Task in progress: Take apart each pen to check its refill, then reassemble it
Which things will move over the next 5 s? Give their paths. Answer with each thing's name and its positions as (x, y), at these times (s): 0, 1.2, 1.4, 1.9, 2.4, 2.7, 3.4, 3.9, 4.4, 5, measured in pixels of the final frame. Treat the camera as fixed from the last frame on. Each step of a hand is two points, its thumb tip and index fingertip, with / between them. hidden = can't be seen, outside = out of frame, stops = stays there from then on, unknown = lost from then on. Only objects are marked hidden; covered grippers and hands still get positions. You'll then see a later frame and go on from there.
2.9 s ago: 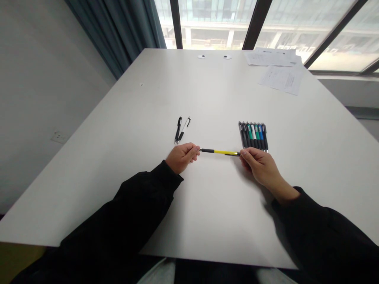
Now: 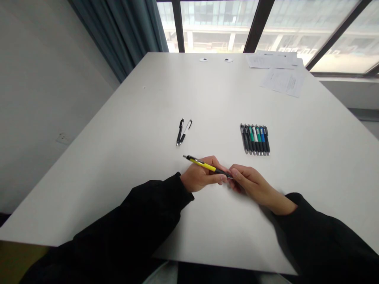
yellow pen with black grip: (207, 166) (203, 175) (202, 175) (203, 172) (203, 170) (204, 166) (204, 161) (202, 160) stops
silver pen tip cone: (230, 177) (227, 175) (227, 175) (228, 173) (228, 172) (230, 170) (228, 168) (229, 168) (233, 166) (232, 166)
left hand: (230, 182)/(223, 175) (225, 171)/(220, 186) (224, 172)/(218, 185) (223, 168)/(216, 185) (222, 166)/(219, 185) (225, 166)/(228, 173) (225, 161)/(224, 175) (221, 158)/(222, 170) (217, 156)/(218, 165) (219, 156)/(221, 165)
right hand: (231, 171)/(232, 185) (227, 178)/(228, 176) (227, 175)/(226, 182) (228, 178)/(229, 173) (230, 177)/(227, 174) (231, 176)/(230, 169) (231, 174)/(228, 170) (232, 173)/(230, 171) (235, 170)/(233, 169) (231, 173)/(229, 168)

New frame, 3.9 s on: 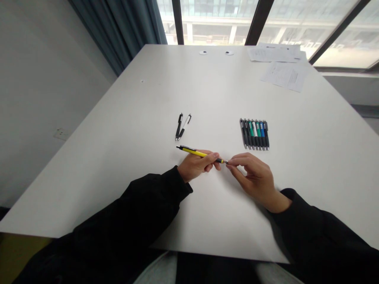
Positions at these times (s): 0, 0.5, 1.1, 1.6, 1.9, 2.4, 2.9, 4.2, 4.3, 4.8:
yellow pen with black grip: (201, 155) (197, 152) (199, 153) (192, 153) (189, 150) (192, 150) stops
left hand: (219, 152)/(221, 164) (215, 150)/(216, 160) (218, 150)/(220, 159) (218, 160)/(215, 159) (214, 154)/(211, 155) (215, 151)/(213, 155) (216, 151)/(214, 156) (212, 146)/(212, 151) stops
right hand: (231, 168)/(228, 166) (233, 165)/(231, 164) (229, 167)/(227, 163) (234, 167)/(235, 169) (238, 168)/(238, 169) (236, 166)/(235, 165) (237, 162)/(239, 162) (240, 166)/(239, 166) (239, 166)/(239, 166) (242, 164)/(240, 163)

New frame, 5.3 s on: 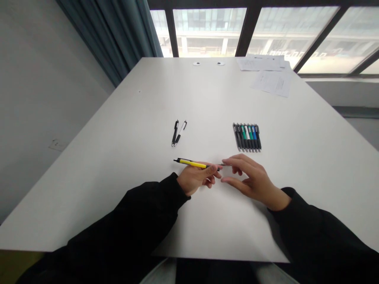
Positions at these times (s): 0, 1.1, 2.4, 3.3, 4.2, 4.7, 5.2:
yellow pen with black grip: (198, 165) (222, 170) (223, 165) (224, 165) (230, 170) (227, 183) (224, 174)
left hand: (218, 165)/(219, 171) (214, 173)/(216, 169) (209, 168)/(211, 164) (208, 168)/(211, 162) (224, 183)/(225, 171) (229, 191)/(231, 191) (229, 183)/(231, 176)
right hand: (225, 178)/(223, 165) (236, 174)/(234, 172) (240, 169)/(238, 166) (243, 170)/(240, 166) (247, 162)/(246, 160) (243, 167)/(238, 164) (241, 162)/(238, 160)

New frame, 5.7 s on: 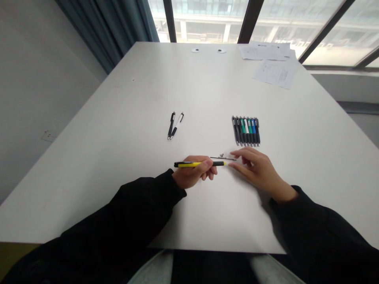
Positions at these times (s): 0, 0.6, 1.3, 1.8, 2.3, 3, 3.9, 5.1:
yellow pen with black grip: (200, 164) (189, 151) (189, 154) (192, 153) (189, 153) (189, 154) (193, 158) (196, 159)
thin pen refill: (223, 158) (234, 151) (220, 143) (209, 151) (210, 150) (212, 154) (217, 161) hidden
small metal pen spring: (220, 156) (220, 156) (220, 156) (221, 158) (222, 159) (215, 161) (217, 161) (219, 166)
left hand: (213, 159)/(213, 174) (195, 141)/(192, 164) (197, 144)/(191, 168) (198, 143)/(198, 165) (197, 142)/(196, 165) (199, 145)/(198, 165) (205, 150)/(203, 170) (207, 154)/(208, 172)
right hand: (231, 166)/(229, 158) (244, 160)/(242, 159) (233, 135)/(230, 137) (208, 161)/(203, 147) (226, 159)/(228, 157) (223, 171)/(228, 172) (225, 168)/(232, 174) (226, 172)/(238, 171)

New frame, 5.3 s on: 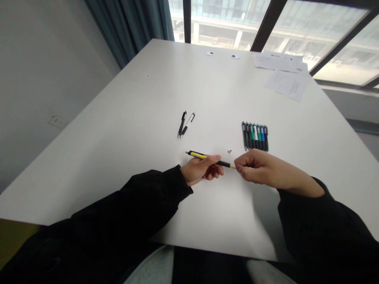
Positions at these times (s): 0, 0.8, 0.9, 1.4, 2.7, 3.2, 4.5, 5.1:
silver pen tip cone: (229, 151) (229, 151) (229, 151) (230, 151) (234, 153) (233, 157) (233, 158) (230, 157)
small metal pen spring: (235, 167) (234, 165) (233, 165) (230, 157) hidden hidden hidden hidden
left hand: (222, 155)/(221, 172) (222, 155)/(220, 171) (222, 154)/(220, 171) (218, 145)/(215, 165) (217, 144)/(217, 163) (221, 148)/(216, 169) (225, 154)/(220, 170) (221, 149)/(218, 166)
right hand: (240, 174)/(254, 176) (233, 170)/(249, 176) (231, 170)/(245, 177) (231, 156)/(226, 152) (233, 157)/(231, 154) (231, 155)/(230, 153) (229, 147)/(241, 170) (228, 152)/(238, 169)

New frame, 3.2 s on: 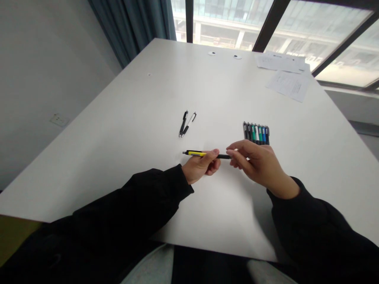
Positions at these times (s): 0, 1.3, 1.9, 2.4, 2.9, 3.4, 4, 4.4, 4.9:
yellow pen with black grip: (207, 155) (206, 157) (204, 154) (223, 168) (226, 177) (226, 179) (215, 147) (241, 135) (243, 134)
silver pen tip cone: (232, 157) (231, 158) (228, 157) (223, 193) (219, 200) (220, 202) hidden hidden hidden
left hand: (219, 148)/(214, 168) (223, 154)/(219, 169) (220, 149)/(217, 165) (227, 163)/(226, 169) (233, 175)/(229, 180) (235, 176)/(229, 180) (220, 146)/(214, 148) (222, 149)/(213, 150) (221, 151)/(214, 154)
right hand: (229, 155)/(228, 153) (227, 147)/(239, 169) (226, 152)/(236, 169) (250, 141)/(227, 155) (229, 151)/(228, 162) (228, 152)/(220, 156) (219, 163)/(222, 169) (240, 147)/(242, 156) (241, 146)/(244, 155)

